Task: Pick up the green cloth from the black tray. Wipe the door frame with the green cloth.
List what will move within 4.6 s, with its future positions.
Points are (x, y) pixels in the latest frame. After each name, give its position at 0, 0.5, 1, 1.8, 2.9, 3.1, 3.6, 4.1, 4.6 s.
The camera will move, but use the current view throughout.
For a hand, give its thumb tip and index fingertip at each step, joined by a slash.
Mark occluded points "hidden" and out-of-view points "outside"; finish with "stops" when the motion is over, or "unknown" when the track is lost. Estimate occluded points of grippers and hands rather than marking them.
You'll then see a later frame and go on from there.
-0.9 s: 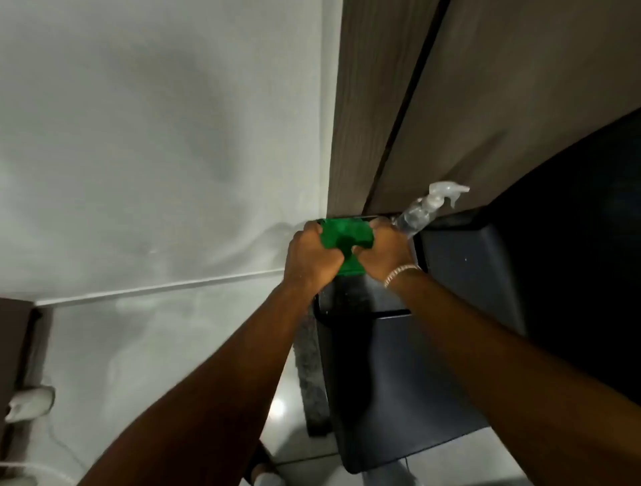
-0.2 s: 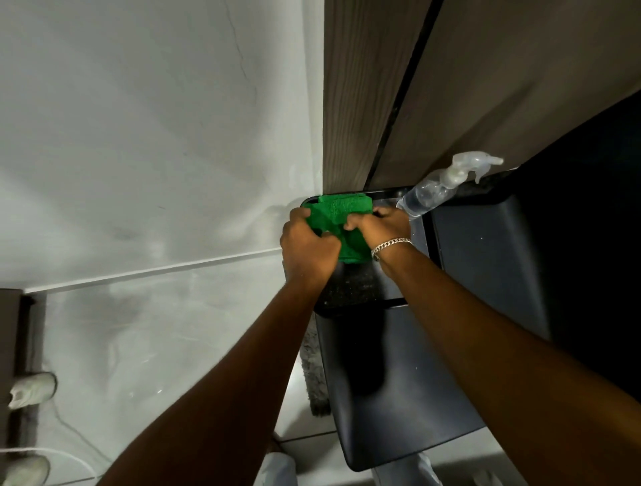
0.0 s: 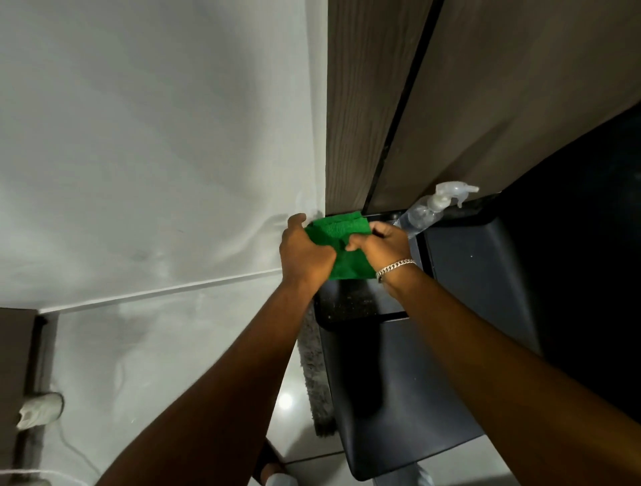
green cloth: (343, 246) outside hidden hidden hidden hidden hidden hidden hidden
left hand: (320, 249)/(302, 214) outside unknown
right hand: (348, 249)/(350, 239) outside unknown

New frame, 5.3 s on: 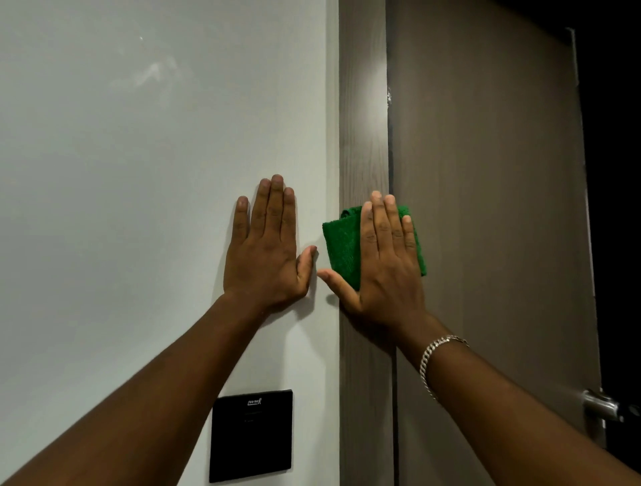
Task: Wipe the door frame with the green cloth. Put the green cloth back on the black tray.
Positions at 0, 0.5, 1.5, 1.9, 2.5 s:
green cloth: (373, 248) (373, 242) (392, 243) outside outside
left hand: (312, 244)/(284, 188) (309, 221)/(278, 167) (357, 269)/(350, 257) outside outside
right hand: (325, 268)/(374, 206) (329, 273)/(366, 203) (384, 271)/(423, 227) outside outside

